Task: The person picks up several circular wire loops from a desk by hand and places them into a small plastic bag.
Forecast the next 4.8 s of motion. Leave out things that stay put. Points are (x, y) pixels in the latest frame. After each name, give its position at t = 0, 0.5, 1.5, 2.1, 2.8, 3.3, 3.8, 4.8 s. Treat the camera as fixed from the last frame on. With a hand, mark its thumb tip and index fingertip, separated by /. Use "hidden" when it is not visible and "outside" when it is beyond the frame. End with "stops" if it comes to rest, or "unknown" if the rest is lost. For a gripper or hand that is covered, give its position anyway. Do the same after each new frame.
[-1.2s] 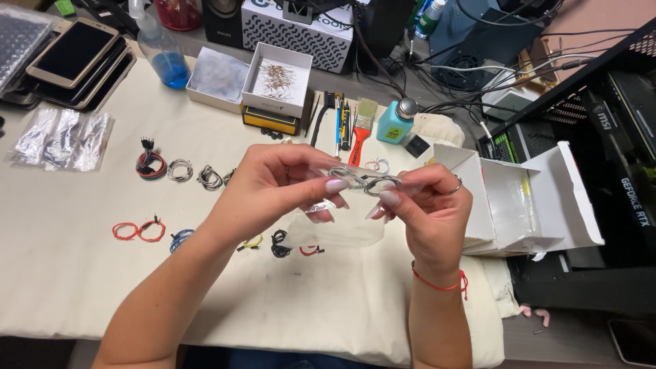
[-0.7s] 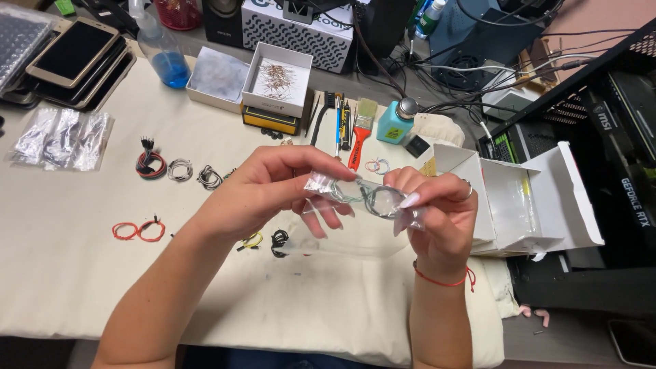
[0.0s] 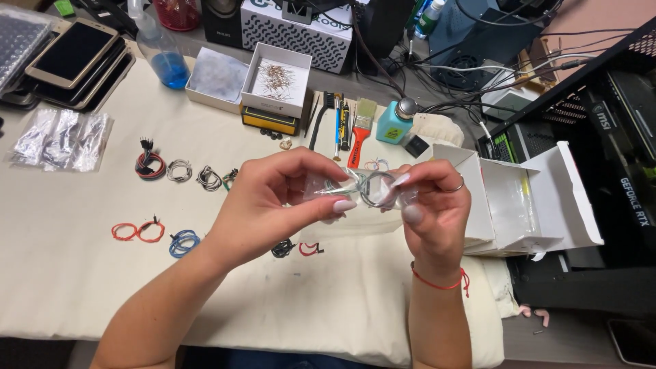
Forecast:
small clear plastic bag with wire loops: (361, 190) (360, 176) (364, 188) (360, 182) (360, 179) (361, 179) (364, 188) (364, 175)
left hand: (346, 207)/(343, 182) (336, 184)/(340, 167) (309, 157)/(348, 171) (341, 188)/(344, 177) (338, 194)/(344, 171) (330, 179)/(340, 174) (306, 155)/(343, 174) (329, 180)/(343, 166)
right hand: (408, 209)/(408, 181) (381, 189)/(398, 173) (412, 192)/(398, 182) (377, 195)/(393, 178) (382, 192)/(390, 178) (397, 192)/(396, 175) (419, 201)/(398, 187) (397, 189)/(400, 172)

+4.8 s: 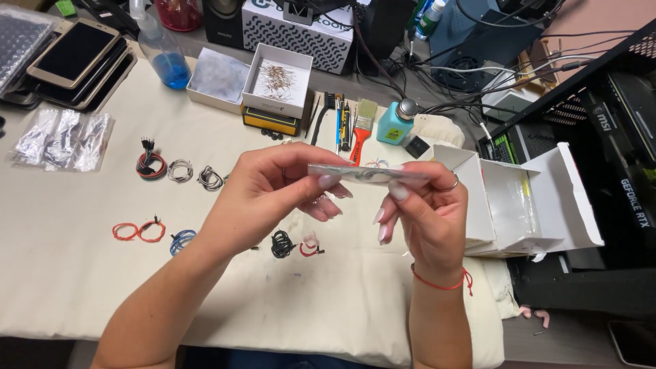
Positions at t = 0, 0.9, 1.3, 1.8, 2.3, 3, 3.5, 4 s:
small clear plastic bag with wire loops: (366, 175) (362, 181) (362, 178) (370, 183) (354, 186) (129, 201) (9, 206) (12, 197)
left hand: (331, 180)/(345, 166) (340, 188)/(347, 172) (339, 193)/(341, 167) (332, 199)/(354, 177) (322, 202)/(334, 182) (110, 220)/(100, 206) outside (1, 218)/outside
right hand: (398, 189)/(401, 172) (395, 192)/(396, 177) (385, 186)/(398, 159) (412, 191)/(410, 182) (400, 194)/(391, 183) (146, 189)/(162, 163) (39, 181)/(42, 163) (23, 170)/(24, 157)

